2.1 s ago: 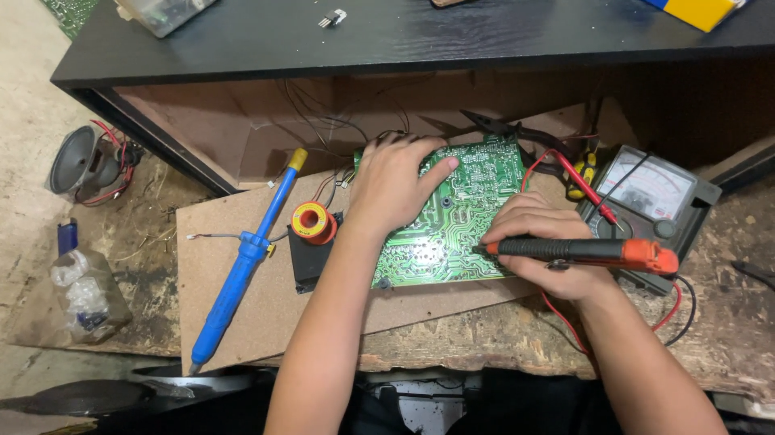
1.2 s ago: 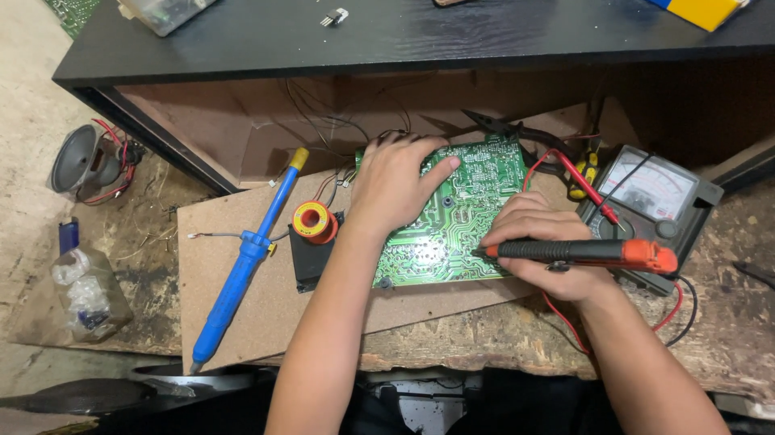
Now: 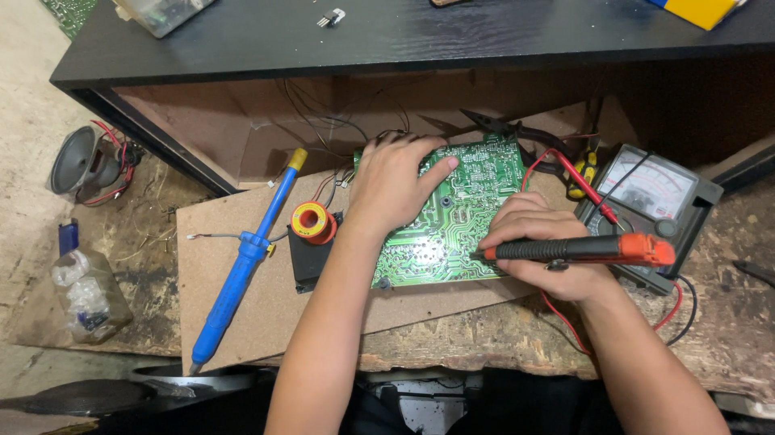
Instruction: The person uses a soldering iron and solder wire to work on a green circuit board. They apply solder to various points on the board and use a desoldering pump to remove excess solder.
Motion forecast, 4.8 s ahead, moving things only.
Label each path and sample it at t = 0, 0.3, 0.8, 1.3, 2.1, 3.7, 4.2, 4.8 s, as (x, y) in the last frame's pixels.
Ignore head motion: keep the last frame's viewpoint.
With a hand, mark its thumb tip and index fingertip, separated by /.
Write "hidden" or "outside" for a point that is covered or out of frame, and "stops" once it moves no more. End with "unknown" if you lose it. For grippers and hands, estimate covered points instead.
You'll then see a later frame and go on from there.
orange and black utility knife: (578, 250) (579, 249) (582, 248) (581, 252) (581, 250) (691, 215) (624, 256) (595, 258)
right hand: (489, 259)/(483, 250) (491, 257)/(485, 248) (494, 254)/(487, 246) (492, 251)/(485, 242) (493, 247)/(487, 238) (687, 190)/(620, 158) (548, 234)/(538, 212) (507, 244)/(499, 237)

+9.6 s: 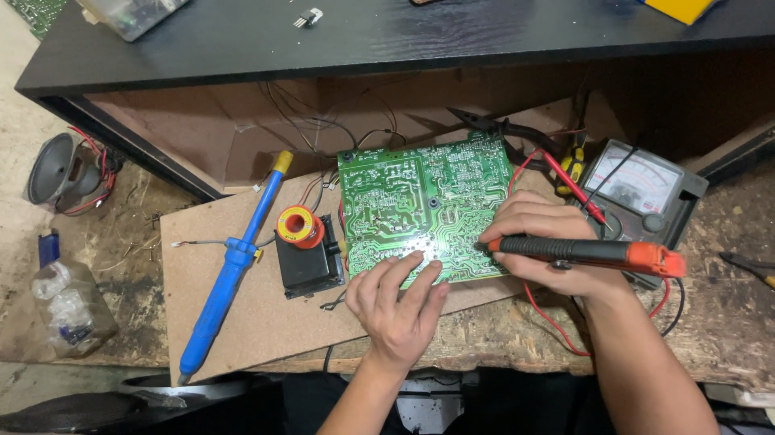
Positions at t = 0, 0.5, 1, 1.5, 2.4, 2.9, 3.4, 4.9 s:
orange and black utility knife: (582, 251) (586, 248) (590, 247) (580, 252) (627, 240) (614, 244) (608, 244) (601, 250)
right hand: (491, 250)/(483, 242) (494, 248)/(486, 241) (496, 247)/(487, 241) (493, 252)/(482, 246) (524, 236)/(516, 229) (513, 243)/(505, 240) (510, 240)/(501, 235) (514, 235)/(506, 222)

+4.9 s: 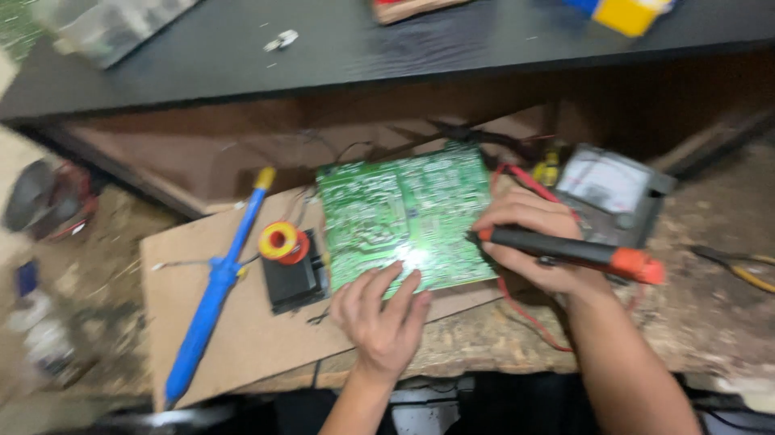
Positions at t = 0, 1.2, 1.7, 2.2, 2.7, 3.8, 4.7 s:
orange and black utility knife: (567, 250) (677, 207) stops
blue desoldering pump with yellow cap: (220, 280) (220, 280) (220, 280) (234, 272) (307, 390) (436, 425) (287, 169)
orange-handled soldering iron: hidden outside outside outside hidden (711, 245) (588, 212)
left hand: (428, 290)/(418, 275) (427, 298)/(426, 288) (388, 318)/(364, 299) (251, 283)/(227, 280) (336, 356)/(296, 327) outside/(462, 368) (268, 195)/(285, 138)
right hand: (485, 241)/(476, 228) outside outside outside (742, 416)/(712, 359) (749, 250)/(734, 272) (619, 198)/(612, 201)

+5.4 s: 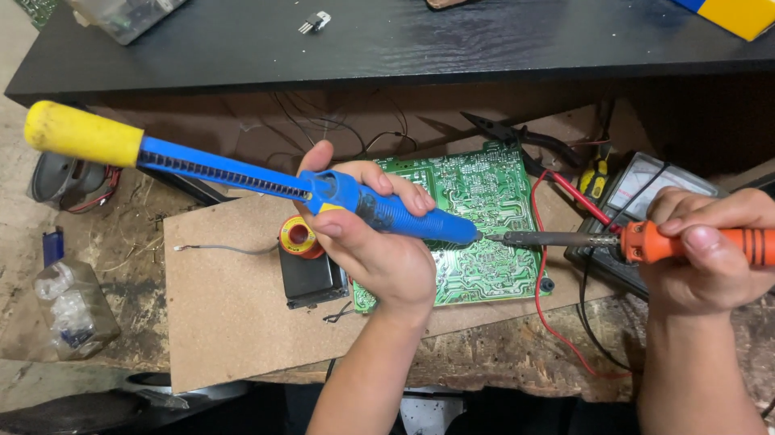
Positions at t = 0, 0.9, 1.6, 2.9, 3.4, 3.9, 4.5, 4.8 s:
blue desoldering pump with yellow cap: (339, 196) (341, 213) hidden hidden hidden hidden hidden hidden
orange and yellow solder wire spool: (302, 238) (302, 238) (302, 238) (411, 224) (436, 188) (458, 223) (466, 229) (468, 231)
orange-handled soldering iron: (647, 242) (663, 238) (532, 384) outside (677, 226) (663, 253) (642, 258) (641, 261)
left hand: (322, 218)/(332, 154) (321, 257)/(335, 177) outside/(319, 387) (428, 268)/(401, 203) (441, 213)/(438, 151) (451, 233)/(457, 180) (466, 232)/(475, 187) (475, 234)/(483, 189)
right hand: (689, 237)/(678, 231) (720, 227)/(697, 233) outside/(526, 425) outside (720, 214)/(728, 224) (704, 252)/(694, 250) (679, 261)/(675, 262) (678, 265)/(675, 266)

